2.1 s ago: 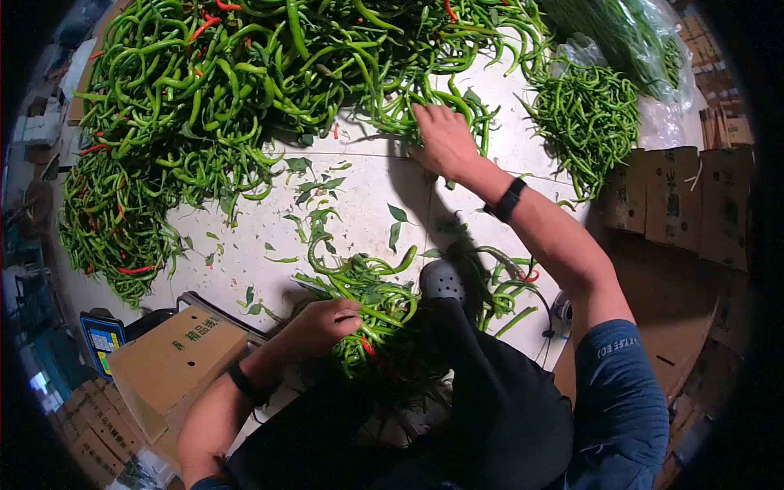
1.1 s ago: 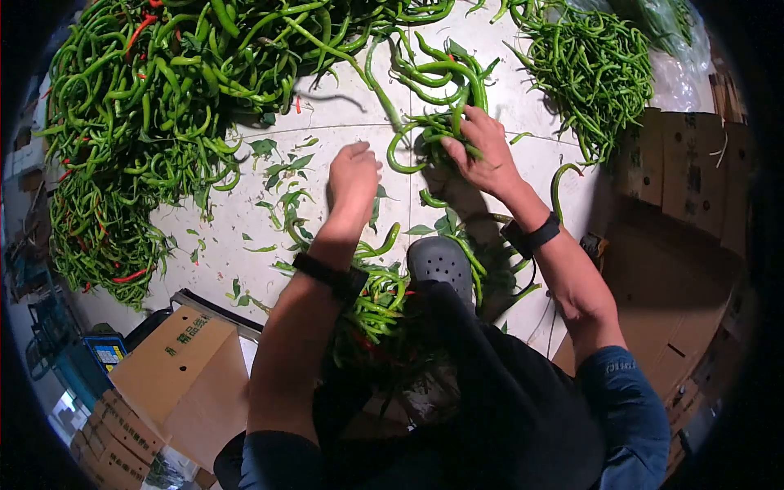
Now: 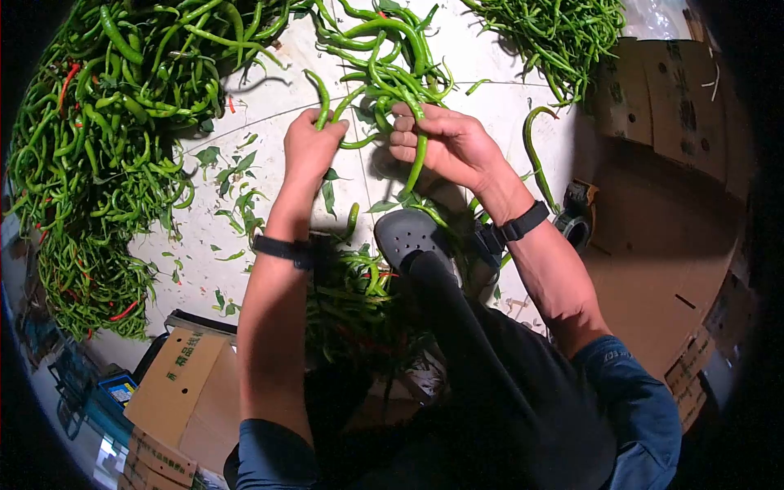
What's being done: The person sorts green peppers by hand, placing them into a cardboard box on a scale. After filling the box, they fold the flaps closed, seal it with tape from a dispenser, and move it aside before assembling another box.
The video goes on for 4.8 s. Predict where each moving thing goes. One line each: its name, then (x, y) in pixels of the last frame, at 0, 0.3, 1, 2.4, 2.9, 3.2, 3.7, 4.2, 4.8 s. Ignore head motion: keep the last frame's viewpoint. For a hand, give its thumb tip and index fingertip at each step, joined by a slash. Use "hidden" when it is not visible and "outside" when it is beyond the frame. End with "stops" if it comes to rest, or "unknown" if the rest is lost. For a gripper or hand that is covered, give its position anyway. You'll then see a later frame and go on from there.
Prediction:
bunch of green peppers: (323, 103) (323, 100) (293, 177) (269, 217) (310, 226) (297, 232) (311, 228) (254, 236) (263, 229)
long green pepper: (420, 149) (437, 150) (369, 186) (388, 205) (422, 239) (403, 216) (415, 213) hidden hidden
left hand: (338, 125)/(330, 118) (342, 128)/(331, 123) (333, 180)/(336, 167) (322, 207)/(327, 187) (356, 217)/(356, 204) (337, 207)/(349, 193) (358, 215)/(351, 207) (285, 225)/(297, 223) (318, 202)/(341, 197)
right hand: (424, 120)/(396, 108) (437, 113)/(422, 115) (367, 166)/(367, 177) (320, 208)/(324, 181) (314, 152)/(357, 124) (413, 90)/(400, 96) (331, 192)/(341, 211) (431, 136)/(439, 139) (420, 98)/(423, 87)

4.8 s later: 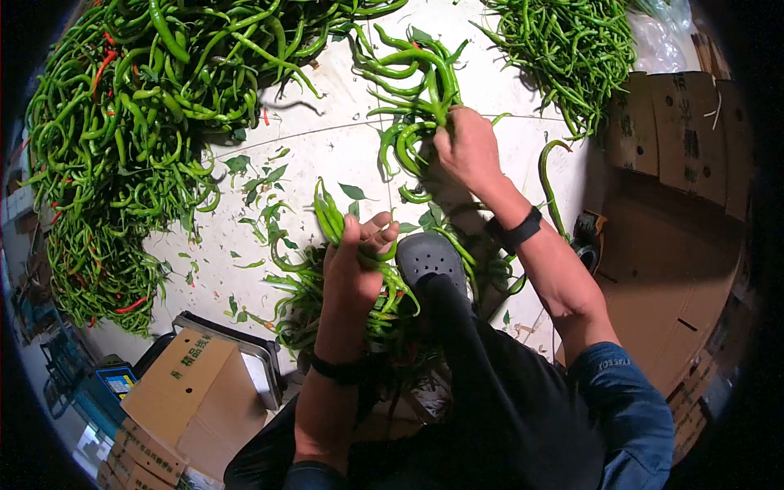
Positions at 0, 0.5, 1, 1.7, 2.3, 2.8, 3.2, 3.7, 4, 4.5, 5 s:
bunch of green peppers: (337, 228) (342, 225) (334, 229) (310, 232) (335, 222) (332, 199) (286, 246) (377, 222) (357, 229) (372, 233) (303, 269)
handful of thick green peppers: (424, 59) (424, 59) (424, 59) (397, 57) (438, 104) (405, 219) (426, 210) (437, 215) (403, 224) (406, 214) (332, 278)
left hand: (354, 217)/(373, 214) (358, 216)/(367, 215) (345, 226)/(359, 219) (324, 222)/(342, 219) (357, 214)/(364, 203) (357, 189)/(356, 182) (300, 233)/(309, 236) (423, 228)/(426, 221) (384, 230)/(378, 202) (369, 233)/(368, 209) (288, 269)/(293, 259)
right hand: (449, 129)/(452, 118) (413, 203)/(417, 190) (445, 116)/(453, 108) (406, 66)/(404, 60) (473, 131)/(470, 109) (446, 240)/(431, 211) (465, 223)/(444, 185) (431, 202)/(410, 193) (406, 265)/(403, 213) (504, 186)/(488, 161) (425, 183)/(424, 170)

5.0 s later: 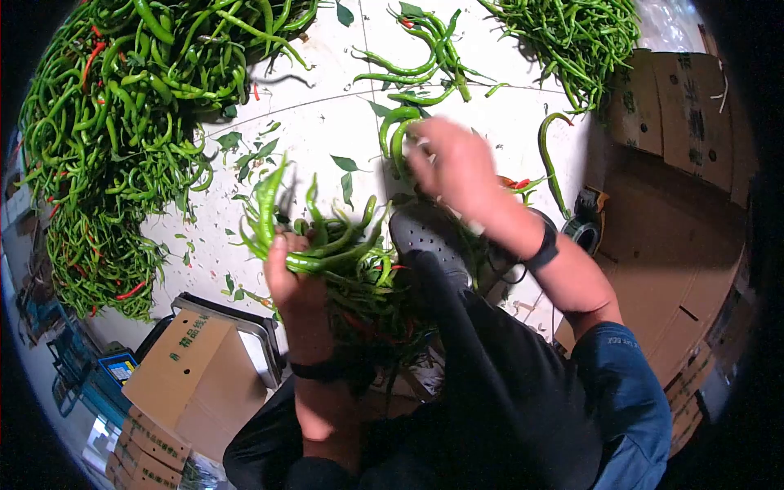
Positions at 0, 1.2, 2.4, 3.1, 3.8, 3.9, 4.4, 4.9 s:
bunch of green peppers: (292, 243) (315, 222) (317, 204) (309, 210) (304, 212) (303, 211) (301, 213) (289, 215)
handful of thick green peppers: (321, 251) (333, 236) hidden hidden hidden hidden hidden hidden
short green pepper: (421, 99) (421, 99) (421, 99) (421, 99) (412, 114) (435, 112) (406, 47) (428, 93)
left hand: (276, 243)/(282, 233) (310, 224)/(313, 210) (342, 205)/(321, 175) (343, 207)/(301, 181) (336, 218)/(312, 186) (334, 216)/(311, 186) (329, 214)/(308, 186) (313, 212)/(304, 196)
right hand: (415, 150)/(414, 138) (422, 121)/(425, 110) (444, 190)/(444, 179) (440, 165)/(446, 159) (428, 136)/(436, 130) (436, 129)/(448, 124) (418, 69)/(430, 61) (418, 119)/(429, 107)

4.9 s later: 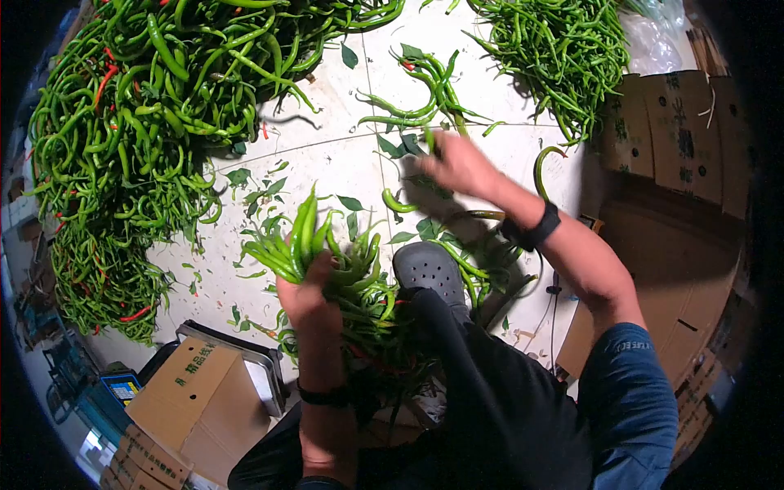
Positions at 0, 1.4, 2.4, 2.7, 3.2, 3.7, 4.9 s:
bunch of green peppers: (301, 255) (293, 251) (320, 250) (307, 255) (286, 253) (265, 265) (306, 257)
red and brown pepper: (485, 214) (485, 214) (485, 214) (485, 214) (485, 214) (485, 214) (493, 246)
thin peppers with leaves: (443, 86) (443, 86) (443, 86) (443, 86) (396, 134) (411, 224) (411, 224)
slender green peppers: (402, 116) (442, 173) (347, 281) (342, 276) hidden hidden hidden
left hand: (324, 253)/(315, 237) (301, 253)/(297, 237) (338, 257)/(336, 233) (315, 257)/(303, 238) (299, 263)/(282, 243) (257, 267)/(245, 241) (302, 258)/(289, 233)
right hand: (420, 163)/(430, 150) (453, 192)/(452, 186) (368, 300)/(357, 269) (433, 159)/(441, 150) (414, 152)/(416, 136) (472, 282)/(475, 276) (513, 264)/(511, 256)

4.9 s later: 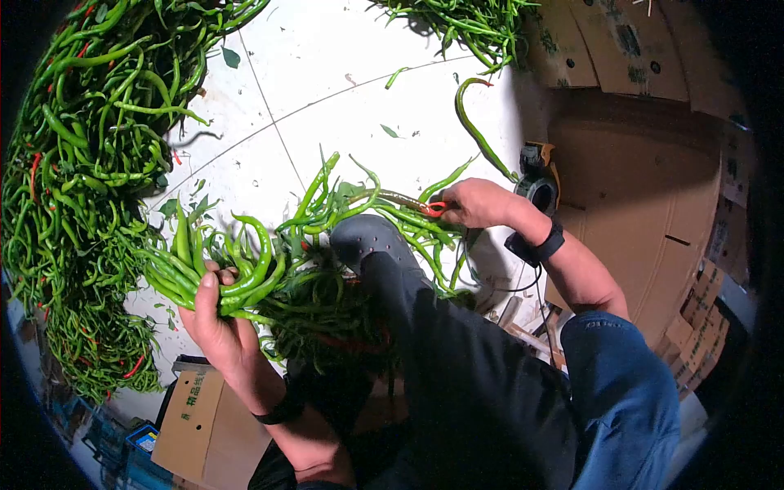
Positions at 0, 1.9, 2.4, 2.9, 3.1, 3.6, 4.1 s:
bunch of green peppers: (213, 274) (194, 489) outside (207, 471) (208, 470) stops
long hooked dark green pepper: (472, 129) (472, 129) (472, 129) (472, 129) (472, 129) (477, 130) (363, 191)
left hand: (207, 278)/(193, 257) (207, 481)/(195, 475) (208, 486)/(173, 483) (205, 448)/(194, 438) (191, 434)/(191, 425) outside/(190, 485) (239, 463)/(231, 462)

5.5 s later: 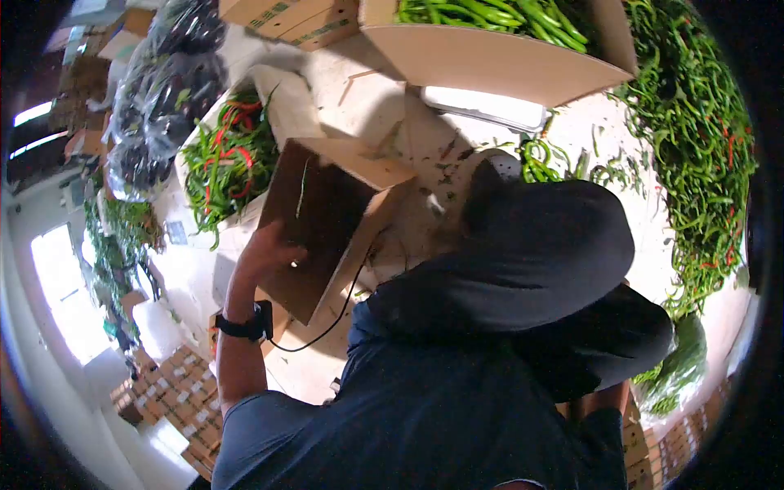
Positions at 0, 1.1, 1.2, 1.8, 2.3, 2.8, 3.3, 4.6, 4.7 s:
red and brown pepper: (581, 305) (581, 305) (581, 305) (580, 305) (580, 304) (579, 268) (587, 258) (593, 185) (592, 182)
left hand: (298, 251)/(288, 227) (498, 118)/(512, 138) (499, 113)/(513, 134) outside/(540, 12) (550, 227)/(526, 233) (495, 223)/(494, 234) (509, 199)/(515, 208) (498, 214)/(497, 228) (493, 220)/(493, 233)
right hand: (597, 315)/(598, 315) (677, 355)/(672, 352) (682, 342)/(681, 337) (600, 288)/(606, 294) (596, 301)/(577, 304) (586, 267)/(587, 282) (570, 261)/(582, 262) (613, 198)/(618, 204) (611, 197)/(615, 200)

